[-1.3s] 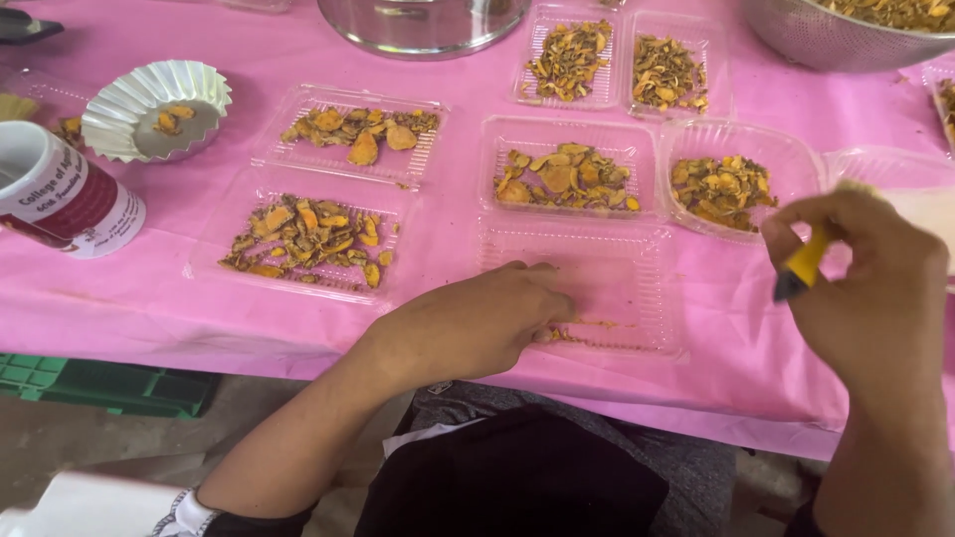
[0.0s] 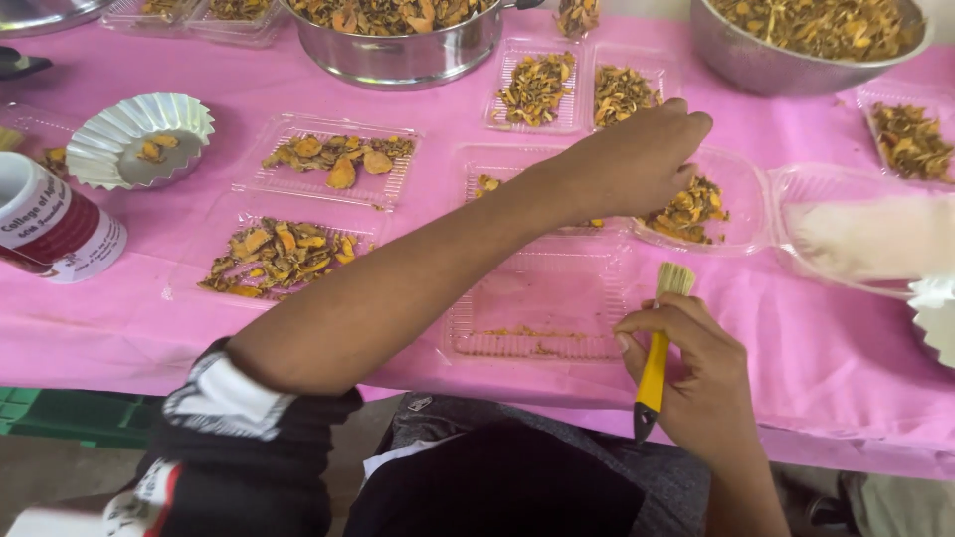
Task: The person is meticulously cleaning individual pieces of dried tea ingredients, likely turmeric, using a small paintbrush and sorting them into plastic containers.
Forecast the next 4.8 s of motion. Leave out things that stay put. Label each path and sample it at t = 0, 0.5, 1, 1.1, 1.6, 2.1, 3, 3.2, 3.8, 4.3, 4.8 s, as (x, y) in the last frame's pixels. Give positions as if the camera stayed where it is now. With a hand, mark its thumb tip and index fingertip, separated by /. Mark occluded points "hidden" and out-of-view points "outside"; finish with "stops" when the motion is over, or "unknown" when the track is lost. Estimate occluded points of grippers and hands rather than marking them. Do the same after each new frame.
yellow-handled paintbrush: (658, 351) (667, 327) (547, 248) (532, 254) (502, 261) (509, 288) stops
small clear plastic bag: hidden hidden hidden hidden hidden hidden (937, 185) outside (584, 121) (615, 79) (587, 151)
left hand: (681, 174)/(682, 160) (547, 242)/(553, 213) (460, 304)/(464, 272) (463, 309)/(468, 272) (463, 308)/(473, 284) (467, 302)/(475, 287) (463, 300)/(467, 276) (451, 294)/(454, 269) (569, 123)/(558, 189) (565, 127)/(552, 162) (583, 151)/(561, 187)
right hand: (620, 341)/(620, 333) (620, 322)/(618, 292) (527, 269)/(552, 263) (523, 277)/(538, 270) (502, 271)/(498, 253) (882, 176)/(943, 143) outside outside (582, 149)/(574, 158) (565, 176)/(593, 102) (593, 171)/(589, 186)

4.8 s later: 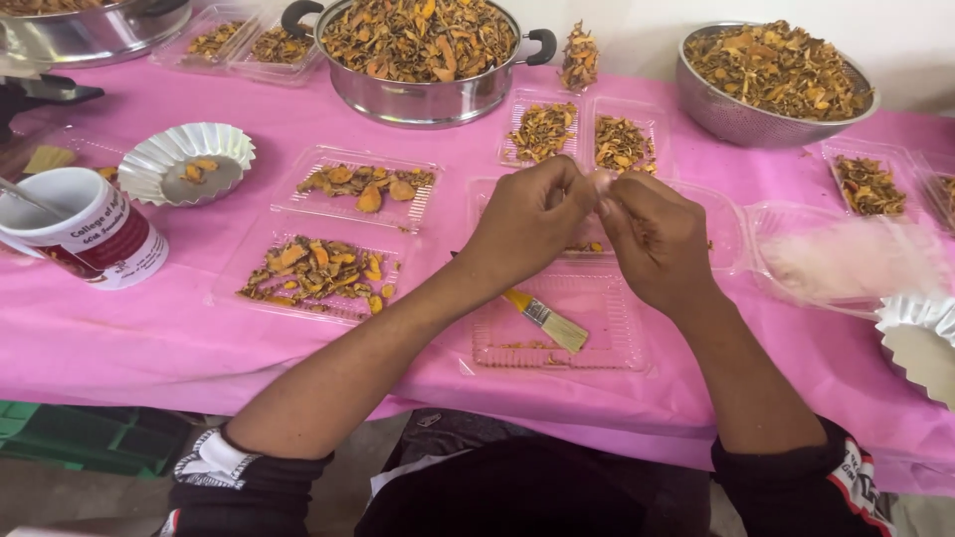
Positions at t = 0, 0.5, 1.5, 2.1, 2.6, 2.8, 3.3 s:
small clear plastic bag: (600, 182) (577, 130) (591, 199) (626, 196) (602, 193) (597, 198) (606, 211)
left hand: (598, 181)/(577, 213) (580, 171)/(577, 203) (588, 225)/(565, 249) (631, 269)/(598, 136) (626, 236)/(580, 140) (604, 257)/(585, 138) (609, 254)/(608, 149)
right hand: (605, 200)/(600, 212) (578, 239)/(607, 160) (627, 201)/(601, 204) (618, 218)/(626, 204) (610, 210)/(608, 201) (609, 218)/(615, 214) (615, 230)/(615, 223)

